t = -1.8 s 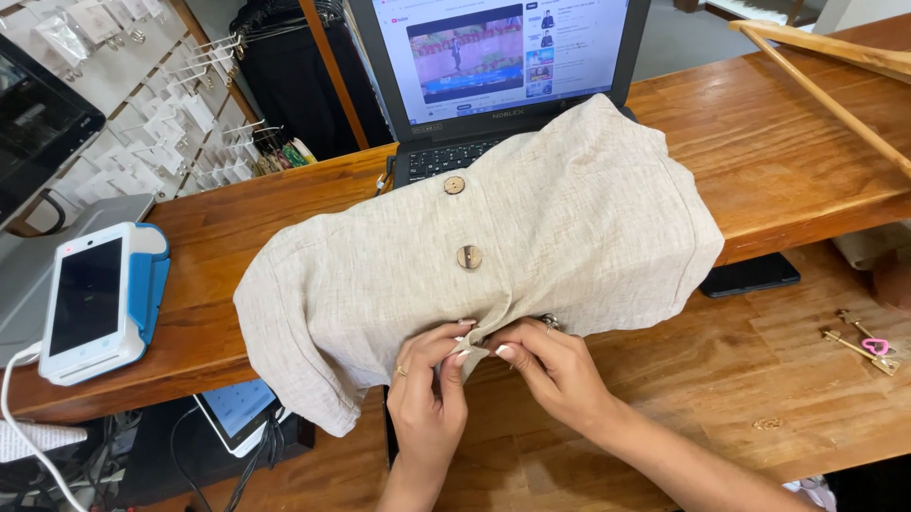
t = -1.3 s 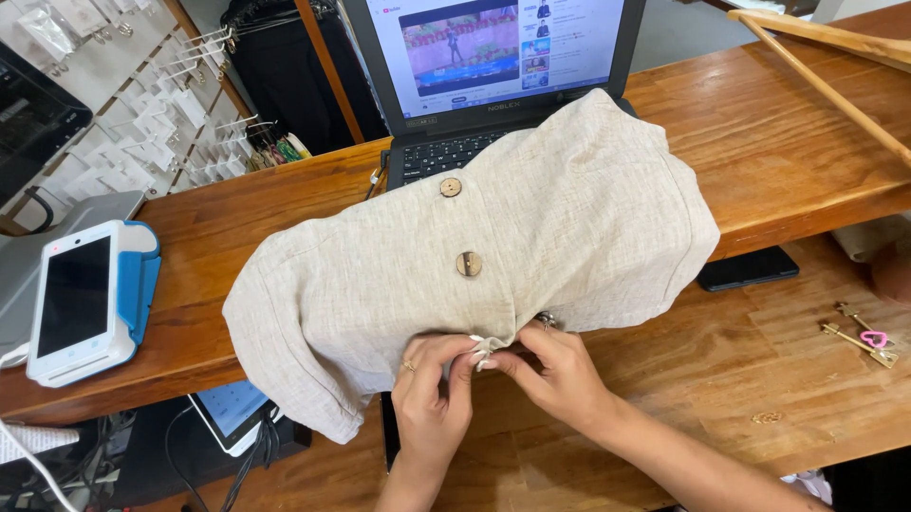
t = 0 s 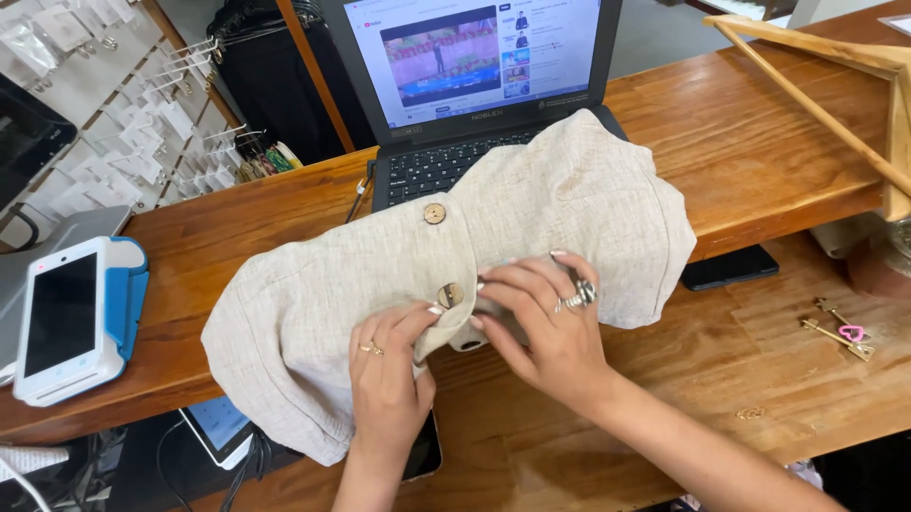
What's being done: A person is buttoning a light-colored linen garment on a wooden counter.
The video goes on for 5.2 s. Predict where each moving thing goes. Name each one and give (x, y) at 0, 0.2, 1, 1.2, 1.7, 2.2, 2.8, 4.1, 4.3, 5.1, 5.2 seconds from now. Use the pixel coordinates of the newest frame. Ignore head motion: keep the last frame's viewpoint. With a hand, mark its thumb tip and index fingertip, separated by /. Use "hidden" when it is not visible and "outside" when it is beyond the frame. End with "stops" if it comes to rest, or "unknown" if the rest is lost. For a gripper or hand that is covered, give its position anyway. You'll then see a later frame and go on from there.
beige linen buttoned top: (463, 270) (456, 267) (452, 264) (447, 264) (445, 266) (445, 270) (446, 267) (446, 280) stops
left hand: (400, 341)/(433, 313) (394, 330)/(427, 274) (440, 292)/(421, 299) (439, 296)/(421, 299) (427, 269)/(405, 284) (459, 304)/(414, 250) (385, 285)/(405, 239) (411, 278)/(414, 260) (416, 267)/(401, 262) (399, 243)/(388, 236) (401, 251)/(394, 240)
right hand: (476, 312)/(483, 291) (448, 306)/(479, 268) (452, 313)/(476, 305) (450, 311)/(482, 304) (462, 316)/(462, 319) (467, 320)/(467, 319) (439, 261)/(459, 220) (462, 260)/(452, 263) (460, 263)/(447, 264) (446, 274)/(452, 270) (448, 271)/(445, 268)

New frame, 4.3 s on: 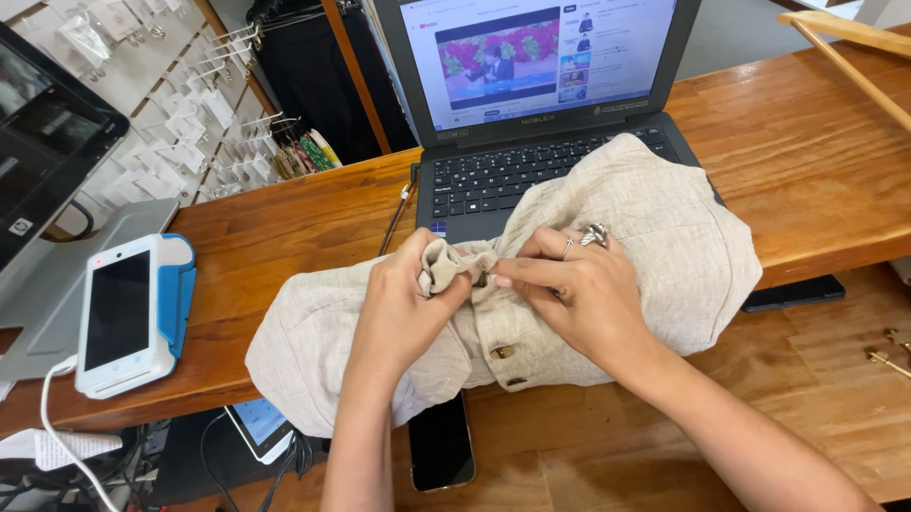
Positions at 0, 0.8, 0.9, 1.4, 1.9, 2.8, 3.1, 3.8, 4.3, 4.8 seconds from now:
beige linen buttoned top: (495, 292) (497, 290) (498, 293) (501, 292) (509, 290) (499, 299) (497, 298) (508, 302) (516, 300) (506, 261)
left hand: (464, 279)/(449, 273) (449, 254)/(438, 247) (449, 262)/(444, 251) (471, 277)/(470, 261) (497, 403)/(506, 322) (465, 256)/(462, 281) (464, 257)/(459, 265) (362, 269)/(350, 285) (360, 259)/(358, 267) (436, 250)/(365, 183)
right hand: (509, 277)/(495, 277) (495, 290)/(502, 287) (498, 287)/(496, 284) (511, 281)/(514, 271) (541, 268)/(522, 271) (513, 269)/(503, 280) (527, 252)/(509, 265) (581, 238)/(588, 242) (579, 221)/(589, 223) (542, 236)/(570, 162)

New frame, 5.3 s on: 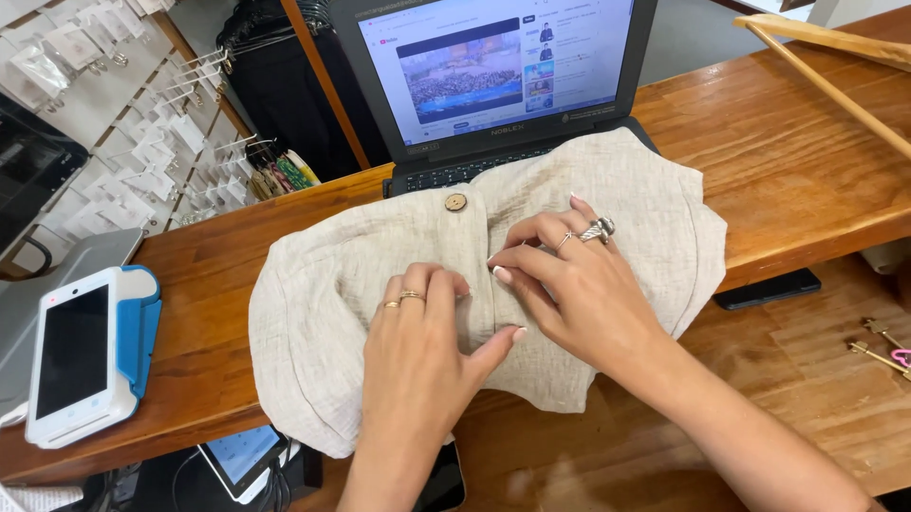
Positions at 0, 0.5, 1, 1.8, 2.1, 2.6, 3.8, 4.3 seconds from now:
left hand: (515, 335)/(460, 298) (464, 306)/(438, 285) (433, 283)/(427, 293) (446, 303)/(444, 298) (445, 305)/(439, 291) (452, 309)/(429, 287) (493, 419)/(440, 401) (455, 396)/(453, 388)
right hand: (499, 273)/(499, 268) (516, 286)/(458, 262) (460, 295)/(471, 285) (458, 290)/(468, 285) (454, 298)/(474, 297) (460, 280)/(481, 294) (465, 427)/(463, 418) (484, 377)/(493, 363)

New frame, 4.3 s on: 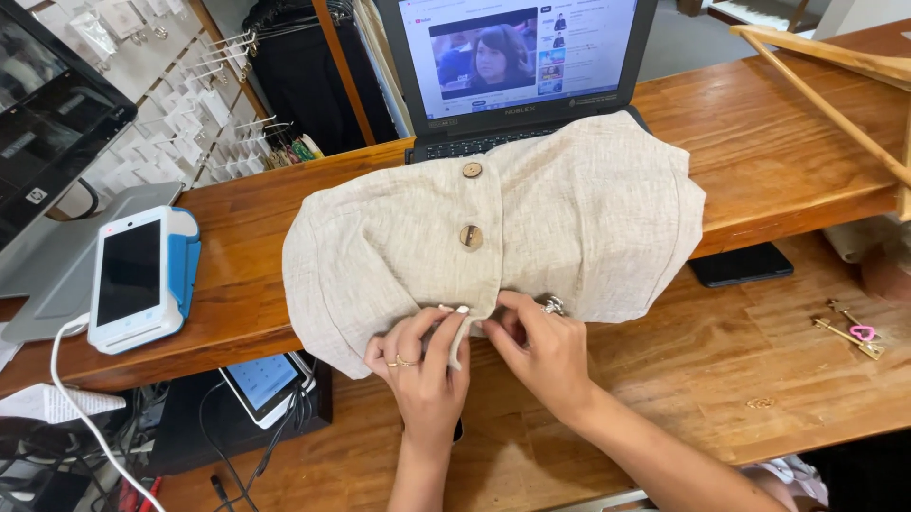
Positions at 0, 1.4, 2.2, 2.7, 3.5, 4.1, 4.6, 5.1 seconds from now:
left hand: (463, 322)/(462, 315) (479, 338)/(501, 324) (504, 367)/(498, 329) (499, 373)/(497, 331) (503, 323)/(487, 335) (491, 297)/(491, 331) (567, 406)/(503, 318) (469, 339)/(474, 322)
right hand: (487, 316)/(497, 302) (502, 313)/(493, 310) (510, 311)/(516, 299) (505, 313)/(515, 299) (515, 315)/(544, 289) (512, 324)/(538, 292) (527, 314)/(548, 292) (480, 350)/(514, 323)

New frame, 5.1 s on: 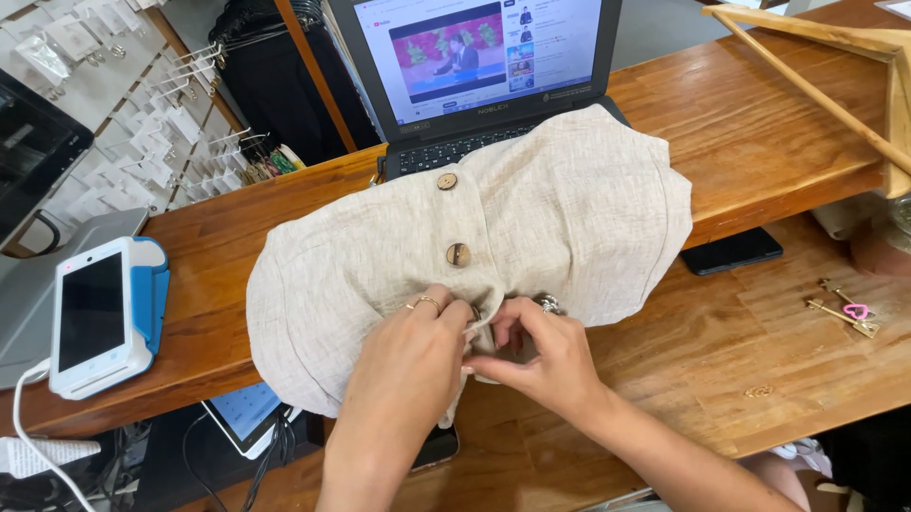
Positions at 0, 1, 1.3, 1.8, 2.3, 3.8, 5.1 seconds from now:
left hand: (452, 352)/(456, 334) (418, 321)/(420, 317) (401, 274)/(416, 274) (386, 279)/(419, 237) (428, 275)/(414, 246) (405, 278)/(423, 257) (408, 257)/(425, 232)
right hand: (465, 363)/(497, 331) (496, 340)/(505, 322) (496, 325)/(499, 309) (445, 275)/(453, 237) (449, 258)/(450, 252) (452, 253)/(450, 237) (439, 268)/(465, 216)

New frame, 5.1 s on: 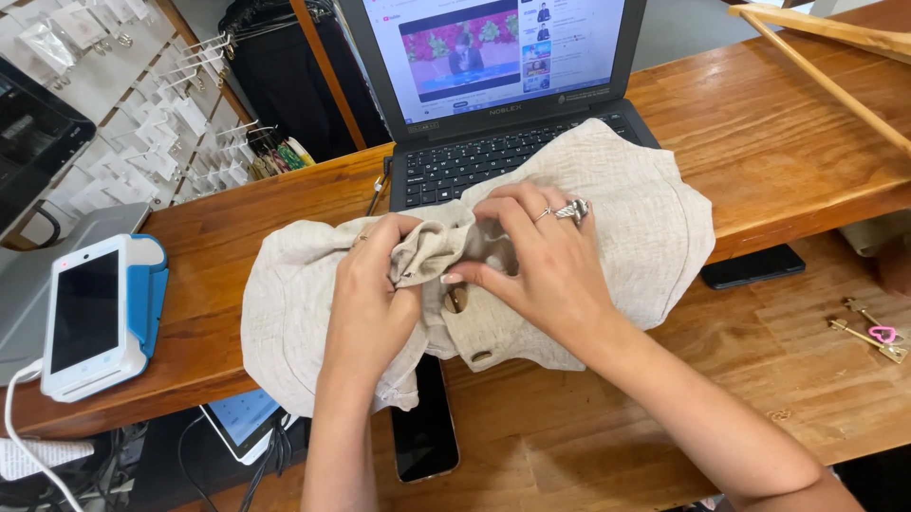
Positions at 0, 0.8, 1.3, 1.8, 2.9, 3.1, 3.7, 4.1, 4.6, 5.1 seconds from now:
left hand: (418, 260)/(437, 235) (434, 258)/(432, 231) (429, 246)/(423, 231) (436, 256)/(451, 237) (424, 238)/(422, 229) (423, 237)/(425, 227) (429, 239)/(422, 227) (425, 237)/(423, 227) (433, 285)/(442, 247) (438, 258)/(450, 254)
right hand: (450, 273)/(479, 219) (465, 255)/(471, 261) (455, 259)/(462, 259) (455, 257)/(465, 256) (457, 254)/(457, 253) (463, 247)/(461, 248) (447, 273)/(463, 250) (454, 263)/(468, 261) (467, 259)/(484, 255) (472, 257)/(477, 259)

